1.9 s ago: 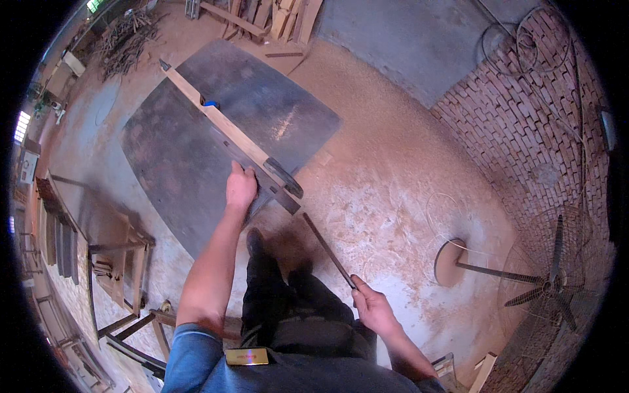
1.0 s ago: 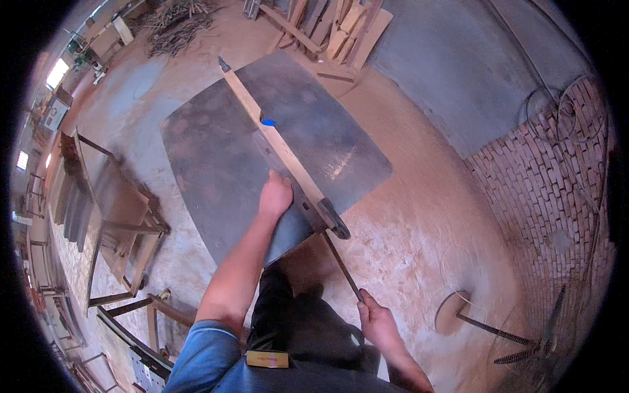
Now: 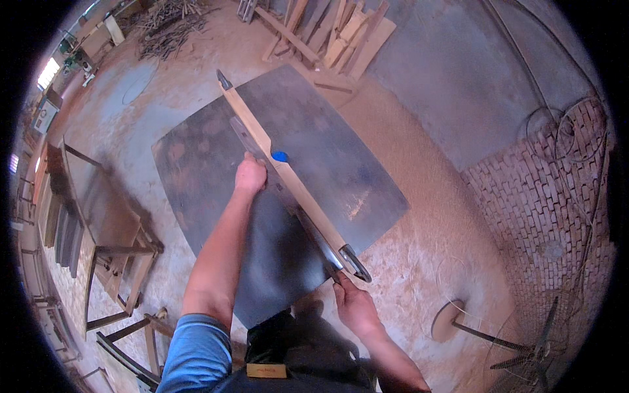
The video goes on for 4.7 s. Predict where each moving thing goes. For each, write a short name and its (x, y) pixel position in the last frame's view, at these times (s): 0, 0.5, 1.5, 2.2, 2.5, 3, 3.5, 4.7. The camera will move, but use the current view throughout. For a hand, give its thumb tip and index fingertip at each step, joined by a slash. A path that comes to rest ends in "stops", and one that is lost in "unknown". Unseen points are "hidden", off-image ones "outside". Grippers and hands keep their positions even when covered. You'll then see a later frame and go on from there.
long thin wooden push stick: (318, 246) (296, 221) (294, 246) (205, 258) (162, 268) (125, 274) (106, 249) (132, 231)
dark gray wooden slat with holes: (263, 165) (248, 140) (172, 172) (119, 349) (137, 385) (147, 390) stops
dark gray wooden slat with holes: (76, 253) (76, 253) (76, 253) (76, 253) (76, 253) (76, 253) (76, 253) (83, 271)
left hand: (260, 160)/(253, 163) (246, 136)/(241, 140) (180, 186)/(184, 178) (130, 345)/(130, 345) (140, 380)/(147, 382) outside (117, 349)/(114, 351) (92, 279)/(86, 275)
right hand: (337, 287)/(339, 274) (313, 257)/(317, 245) (316, 285)/(318, 274) (232, 280)/(233, 271) (179, 277)/(182, 271) (129, 275)/(135, 268) (110, 249)/(113, 245) (143, 253)/(150, 254)

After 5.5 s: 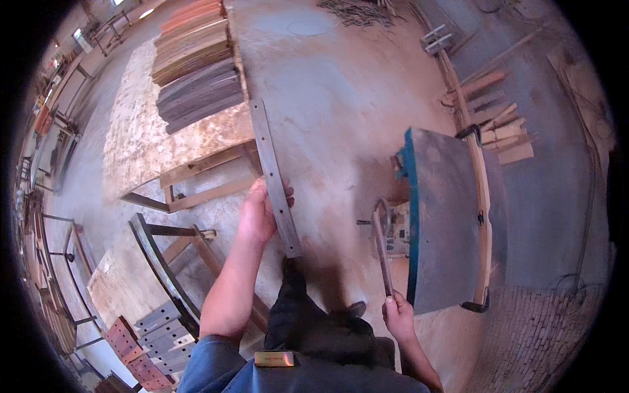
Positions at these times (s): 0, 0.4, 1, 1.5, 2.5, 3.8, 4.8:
long thin wooden push stick: (382, 255) (435, 306) (452, 340) (454, 339) (459, 318) (467, 256) (449, 265)
dark gray wooden slat with holes: (274, 180) (399, 243) (451, 279) (463, 266) (462, 251) (460, 182) (456, 170)
left hand: (266, 179)/(279, 179) (380, 237)/(388, 234) (448, 275)/(444, 265) (457, 261)/(450, 254) (459, 243)/(451, 228) (457, 176)/(451, 175) (443, 193)/(448, 176)
right hand: (387, 299)/(383, 294) (431, 341)/(431, 332) (440, 369)/(437, 363) (446, 368)/(447, 360) (457, 346)/(456, 339) (465, 284)/(464, 280) (451, 298)/(450, 290)

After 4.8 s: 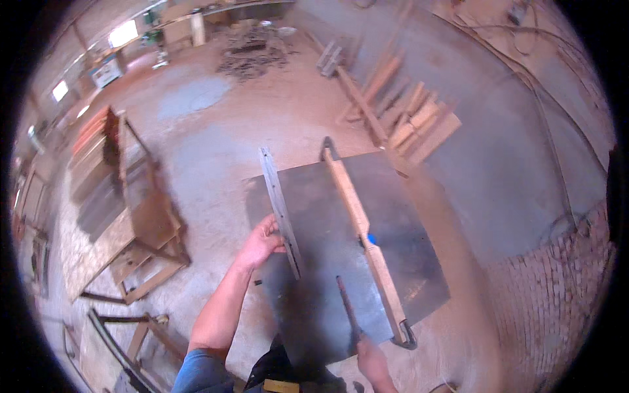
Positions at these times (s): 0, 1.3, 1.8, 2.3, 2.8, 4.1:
long thin wooden push stick: (348, 308) (158, 306) (131, 302) (122, 256) (160, 214) (250, 314)
dark gray wooden slat with holes: (280, 212) (106, 358) (125, 385) stops
dark gray wooden slat with holes: (106, 222) (106, 222) (106, 222) (106, 222) (110, 224) (152, 285)
left hand: (284, 240)/(289, 218) (113, 357)/(117, 359) (127, 386)/outside (101, 332)/(97, 331) (111, 236)/(109, 232) (154, 287)/(165, 288)
right hand: (360, 344)/(362, 333) (175, 320)/(179, 315) (140, 307)/(144, 301) (130, 260)/(133, 255) (165, 233)/(168, 230) (266, 358)/(265, 353)

